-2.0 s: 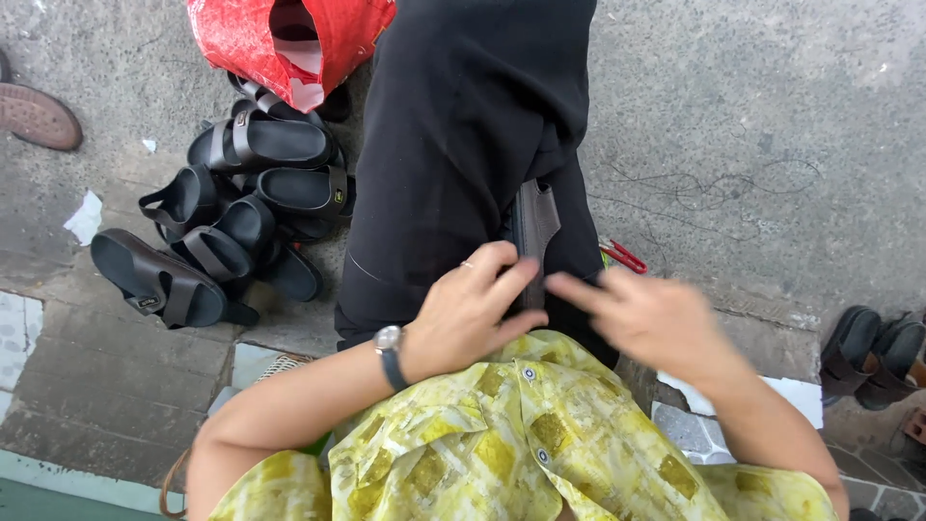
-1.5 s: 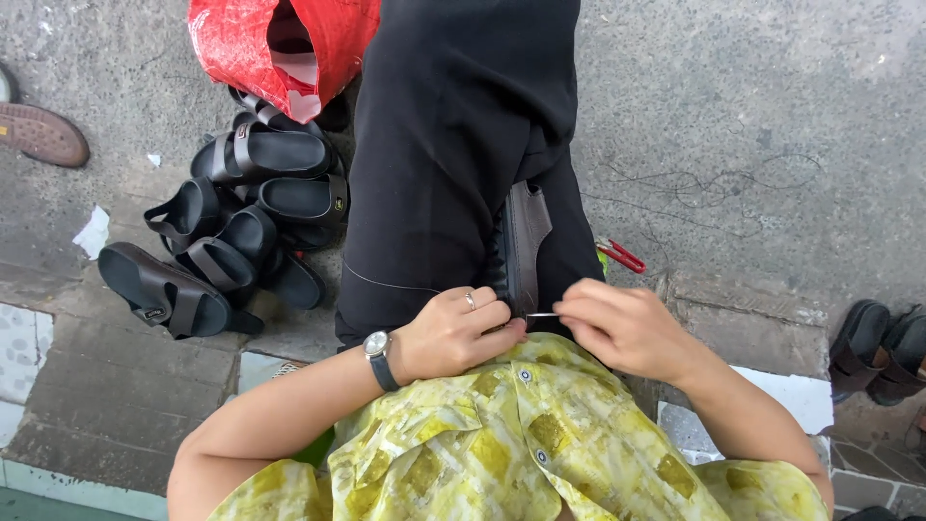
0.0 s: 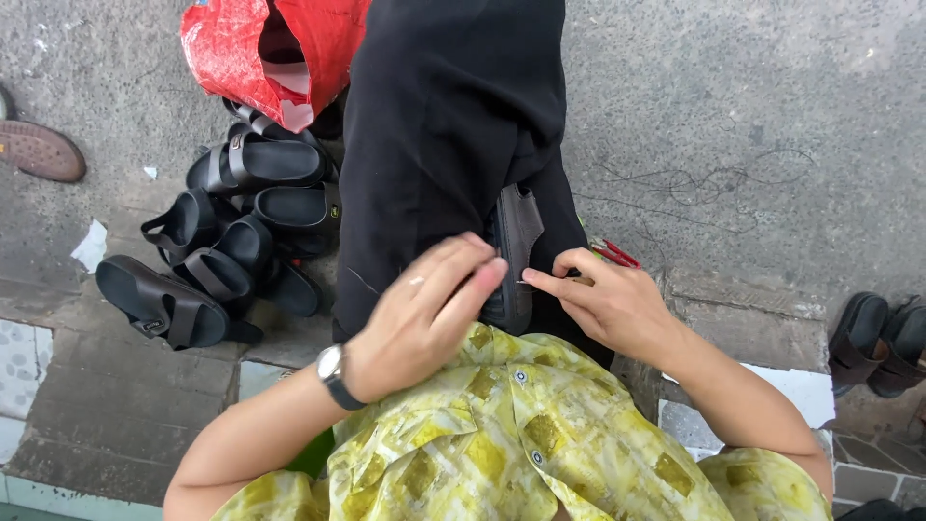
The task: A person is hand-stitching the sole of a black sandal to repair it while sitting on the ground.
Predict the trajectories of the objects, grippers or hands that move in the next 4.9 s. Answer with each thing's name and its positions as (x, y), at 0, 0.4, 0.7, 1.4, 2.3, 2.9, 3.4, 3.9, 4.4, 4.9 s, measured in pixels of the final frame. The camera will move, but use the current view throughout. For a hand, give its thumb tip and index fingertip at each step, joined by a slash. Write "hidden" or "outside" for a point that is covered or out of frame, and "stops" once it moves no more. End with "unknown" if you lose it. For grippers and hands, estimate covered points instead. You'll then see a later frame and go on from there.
wooden-handled stitching awl: (567, 281) (521, 280) (524, 284) (607, 296) (555, 304) (547, 287) (568, 273) (521, 277) (507, 275) (545, 277)
thin stitching thread: (362, 279) (367, 279) (357, 279) (385, 292) (370, 294) (356, 292) (368, 270) (363, 273) (360, 298) (383, 291)
left hand: (489, 287)/(491, 265) (512, 303)/(502, 256) (498, 319)/(491, 315) (533, 299)/(529, 296) (508, 307)/(487, 307) (501, 297)/(450, 287) (502, 293)/(495, 252) (502, 299)/(474, 274) (491, 293)/(491, 266) (525, 299)/(524, 301)
right hand: (565, 283)/(527, 273) (538, 293)/(523, 279) (528, 293)/(522, 279) (599, 308)/(564, 296) (553, 312)/(540, 291) (533, 294)/(526, 271) (562, 280)/(527, 268) (525, 282)/(520, 272) (542, 284)/(520, 266) (568, 286)/(551, 280)

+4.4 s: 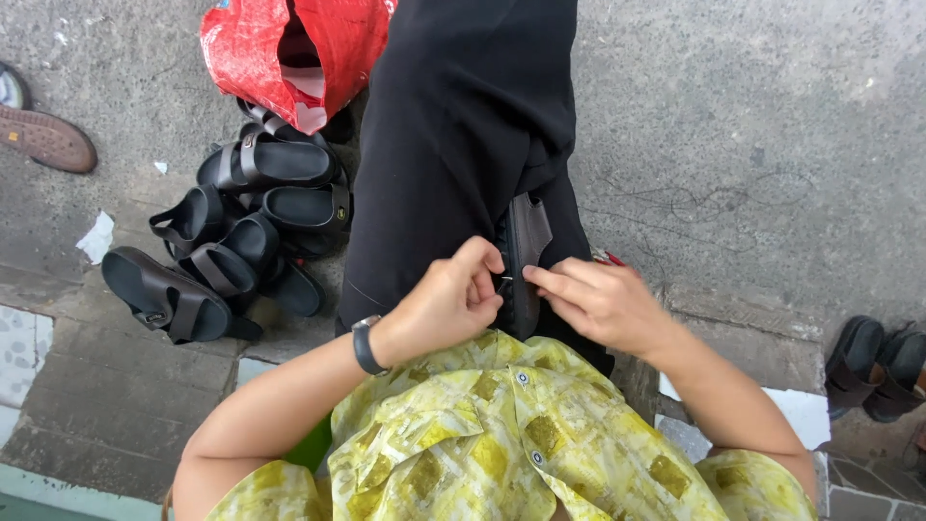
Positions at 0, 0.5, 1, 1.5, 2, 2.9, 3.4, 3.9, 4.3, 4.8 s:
wooden-handled stitching awl: (514, 279) (550, 284) (562, 301) (588, 276) (552, 288) (580, 297) (564, 287) (557, 267) (528, 271) (578, 243)
thin stitching thread: (369, 297) (393, 289) (382, 293) (396, 285) (390, 291) (492, 259) (367, 283) (372, 259) (384, 263) (388, 269)
left hand: (497, 297)/(498, 270) (531, 303)/(529, 305) (512, 313)/(509, 311) (559, 306)/(552, 278) (534, 302)/(521, 302) (470, 270)/(496, 286) (504, 307)/(466, 276) (510, 306)/(507, 255) (519, 309)/(499, 244) (525, 312)/(500, 239)
right hand: (548, 289)/(526, 271) (572, 293)/(556, 286) (585, 293)/(582, 298) (585, 276)/(581, 278) (562, 286)/(559, 291) (555, 300)/(546, 295) (536, 287)/(529, 279) (566, 271)/(530, 264) (564, 278)/(529, 265) (549, 244)/(546, 213)

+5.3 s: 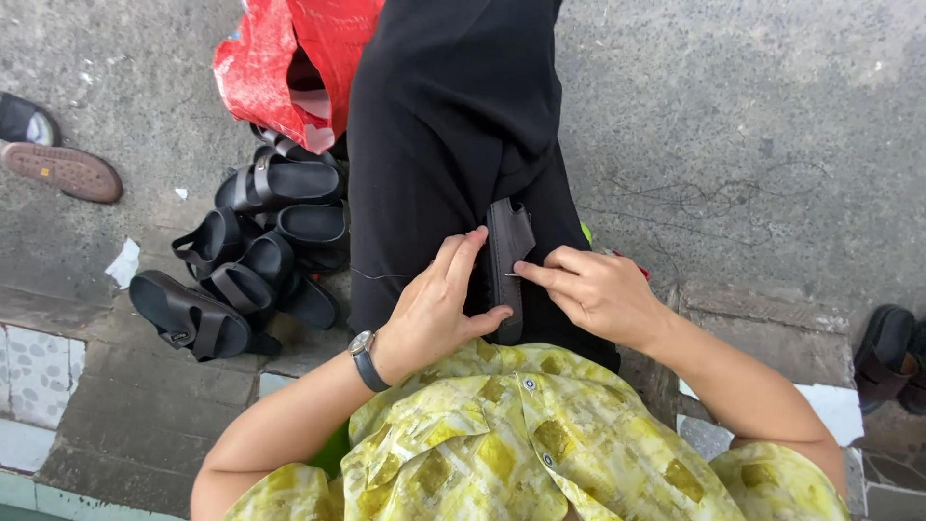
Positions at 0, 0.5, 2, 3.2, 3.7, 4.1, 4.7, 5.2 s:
wooden-handled stitching awl: (518, 275) (516, 272) (532, 274) (581, 256) (566, 272) (554, 283) (568, 272) (552, 257)
thin stitching thread: (379, 276) (380, 275) (352, 298) (390, 291) (384, 292) (379, 290) (373, 276) (389, 275)
left hand: (502, 310)/(483, 230) (505, 312)/(484, 228) (491, 306)/(502, 298) (522, 303)/(507, 309) (522, 318)/(506, 281) (501, 282)/(489, 300) (510, 297)/(463, 272) (498, 291)/(503, 244)
right hand: (550, 278)/(517, 267) (548, 273)/(516, 266) (532, 283)/(522, 261) (618, 255)/(605, 253) (806, 187)/(796, 174) (553, 297)/(542, 272) (537, 277)/(530, 264) (559, 261)/(522, 255)

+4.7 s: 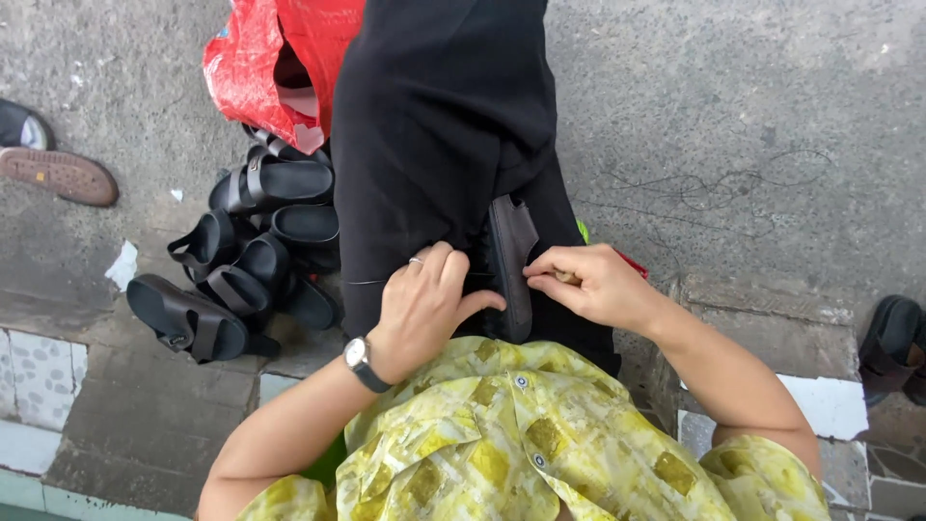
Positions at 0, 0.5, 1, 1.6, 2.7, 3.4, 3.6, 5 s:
wooden-handled stitching awl: (564, 276) (547, 262) (513, 265) (529, 271) (873, 186) (585, 283) (572, 283) (508, 260)
thin stitching thread: (365, 284) (378, 288) (369, 288) (360, 313) (369, 303) (565, 311) (363, 307) (370, 262)
left hand: (505, 302)/(457, 279) (490, 300)/(494, 252) (501, 293)/(491, 244) (481, 286)/(489, 278) (501, 303)/(495, 294) (453, 256)/(490, 261) (497, 298)/(464, 269) (507, 297)/(480, 234)
right hand: (533, 282)/(525, 269) (555, 266)/(517, 260) (537, 272)/(513, 261) (528, 280)/(520, 258) (802, 172)/(797, 175) (550, 291)/(541, 285) (540, 287)/(531, 282) (531, 268)/(511, 256)

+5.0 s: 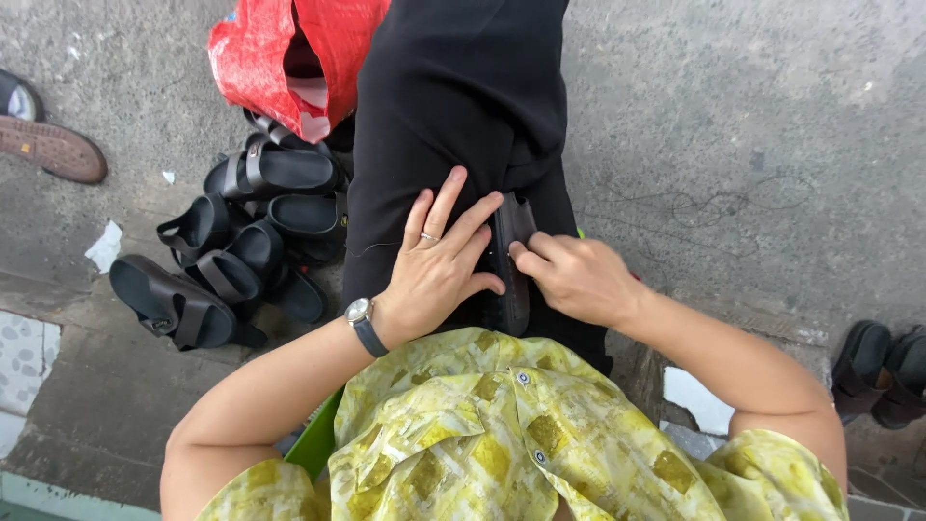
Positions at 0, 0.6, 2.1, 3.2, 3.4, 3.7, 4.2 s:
wooden-handled stitching awl: (511, 255) (551, 250) (510, 255) (757, 144) (577, 217) (580, 277) (569, 269)
thin stitching thread: (376, 247) (376, 247) (369, 289) (377, 275) (373, 269) (492, 271) (365, 271)
left hand: (509, 289)/(487, 226) (506, 293)/(489, 228) (490, 273)/(488, 245) (520, 294)/(505, 267) (516, 296)/(472, 252) (488, 248)/(484, 278) (498, 301)/(461, 259)
right hand: (533, 264)/(514, 251) (549, 267)/(513, 244) (529, 268)/(519, 242) (738, 176)/(736, 173) (603, 241)/(585, 200) (551, 275)/(541, 271) (538, 273)/(530, 268)

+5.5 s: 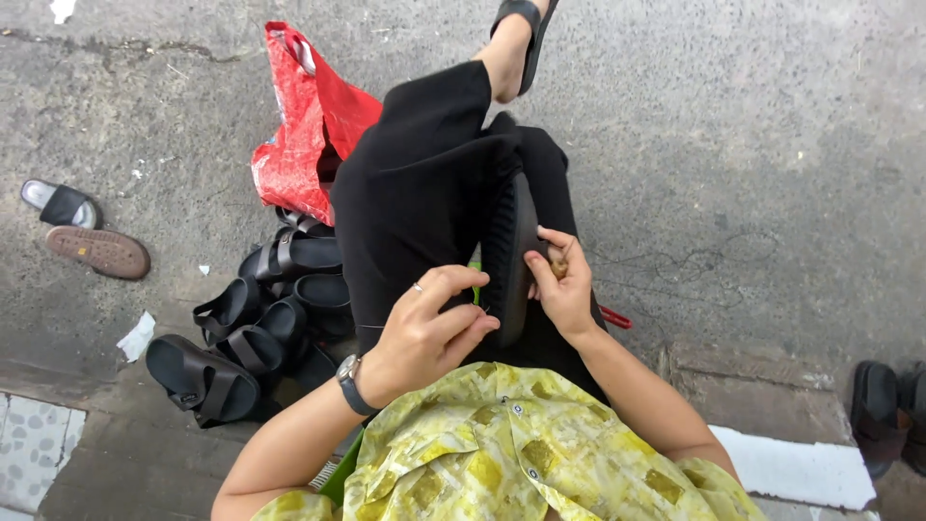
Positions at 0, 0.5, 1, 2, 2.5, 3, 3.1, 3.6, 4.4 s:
black sandal with brown strap: (509, 253) (502, 254) (506, 286) (507, 327) (523, 294) (528, 277) (527, 276) (524, 276) (528, 264)
wooden-handled stitching awl: (558, 268) (545, 296) (547, 339) (535, 303) (628, 315) (568, 328) (564, 323) (562, 318) (529, 319)
thin stitching thread: (486, 305) (385, 320) (380, 376) hidden hidden (407, 287) stops
left hand: (494, 315)/(476, 318) (506, 322)/(490, 325) (557, 406)/(530, 404) (504, 267)/(494, 259) (334, 254)/(313, 254) (518, 352)/(505, 279) (513, 349)/(501, 273) (510, 345)/(505, 265) (508, 337)/(514, 263)
right hand: (535, 259)/(541, 236) (520, 288)/(526, 268) (522, 343)/(520, 316) (510, 304)/(510, 275) (601, 315)/(610, 285) (561, 341)/(531, 316) (559, 338)/(528, 312) (561, 330)/(527, 308) (545, 334)/(525, 308)

